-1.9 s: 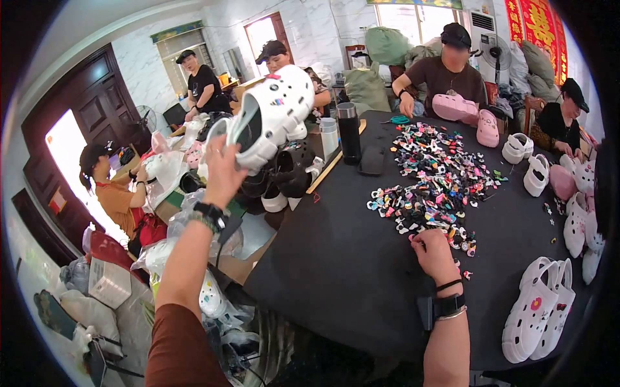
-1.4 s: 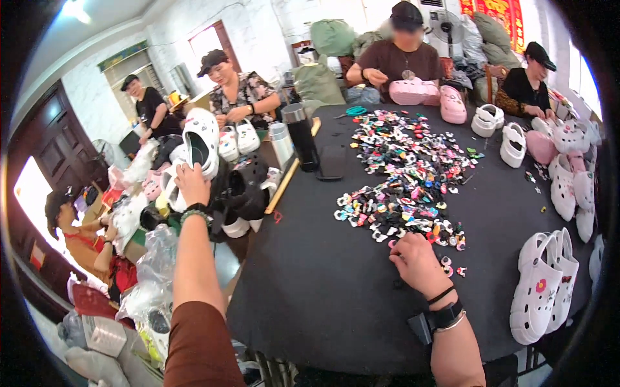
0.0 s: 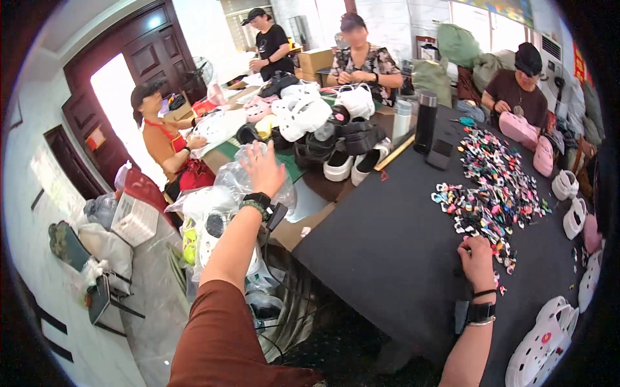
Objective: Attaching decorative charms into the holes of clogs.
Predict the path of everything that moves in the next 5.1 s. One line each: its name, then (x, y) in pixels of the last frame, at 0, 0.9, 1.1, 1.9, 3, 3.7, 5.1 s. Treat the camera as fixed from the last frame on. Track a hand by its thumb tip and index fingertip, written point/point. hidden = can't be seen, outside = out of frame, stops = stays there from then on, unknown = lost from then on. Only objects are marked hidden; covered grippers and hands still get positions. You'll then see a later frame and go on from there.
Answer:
white clog with pink flower: (539, 348) (539, 348) (539, 348) (536, 345) (391, 234) (395, 245) (394, 240)
white clog with pink flower: hidden hidden hidden hidden (401, 189) (397, 194) (385, 194)
left hand: (281, 166)/(269, 141) (505, 255)/(522, 243) unknown
right hand: (461, 253)/(464, 249) (450, 238)/(450, 234) (447, 238)/(447, 232) (437, 237)/(439, 230) (450, 248)/(453, 245) (453, 250)/(456, 247) (456, 243)/(459, 240)

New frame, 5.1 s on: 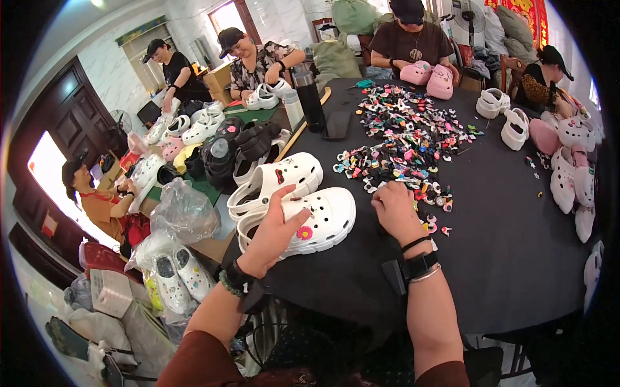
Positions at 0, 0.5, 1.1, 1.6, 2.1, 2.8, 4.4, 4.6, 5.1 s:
pink bow charm: hidden hidden hidden hidden (384, 179) (332, 215) (326, 230) (327, 231) (322, 221)
left hand: (303, 209)/(302, 190) (297, 208)/(292, 187) (280, 207)/(283, 215) (298, 213)/(305, 208) (297, 211)/(305, 205) (301, 218)/(310, 212) (305, 230)/(309, 220) (306, 233)/(309, 220) (302, 218)/(310, 214)
right hand: (375, 203)/(377, 199) (410, 182)/(413, 178) (366, 209)/(369, 187) (364, 208)/(371, 195) (388, 175)/(383, 172) (338, 212)/(335, 209) (326, 226)/(349, 182) (326, 228)/(348, 183) (332, 219)/(343, 186)

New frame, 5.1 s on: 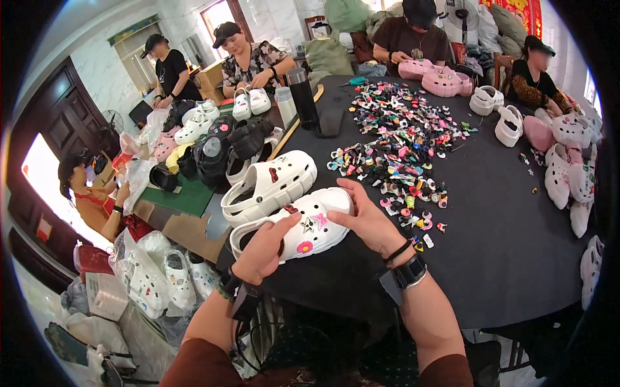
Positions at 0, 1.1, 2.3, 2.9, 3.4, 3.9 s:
white clog with pink flower: (270, 186) (272, 182) (317, 181) (316, 175) stops
left hand: (298, 217)/(305, 212) (249, 157)/(256, 175) (312, 167)/(313, 168) (310, 168)/(311, 174) stops
right hand: (327, 217)/(338, 183) (325, 212)/(339, 209) (381, 202)/(391, 194) (387, 204)/(393, 200) (385, 205)/(389, 199) (390, 189)/(390, 193)

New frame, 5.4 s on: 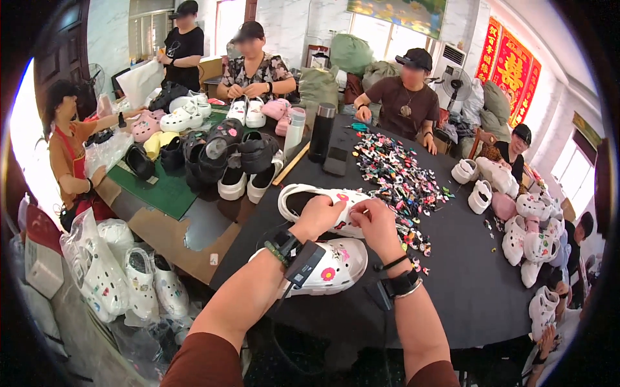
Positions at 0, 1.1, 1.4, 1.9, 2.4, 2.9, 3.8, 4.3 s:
white clog with pink flower: (331, 209) (333, 211) (332, 211) (332, 211) (334, 210) (334, 210) (325, 203) (302, 215)
small pink charm: (353, 217) (355, 213) (351, 215) (351, 215) (364, 212) (364, 212) (364, 212) hidden
left hand: (344, 203)/(332, 212) (345, 205)/(334, 211) (345, 207)/(334, 213) (345, 206)/(335, 212) (340, 201)/(335, 210) (335, 201)/(331, 210) (303, 214)/(291, 203) (272, 229)/(266, 222)
right hand: (355, 215)/(356, 212) (353, 215)/(357, 210) (351, 217)/(356, 213) (348, 218)/(357, 197) (366, 211)/(367, 199) (378, 228)/(377, 226) (369, 231)/(370, 230) (364, 239)/(363, 236)

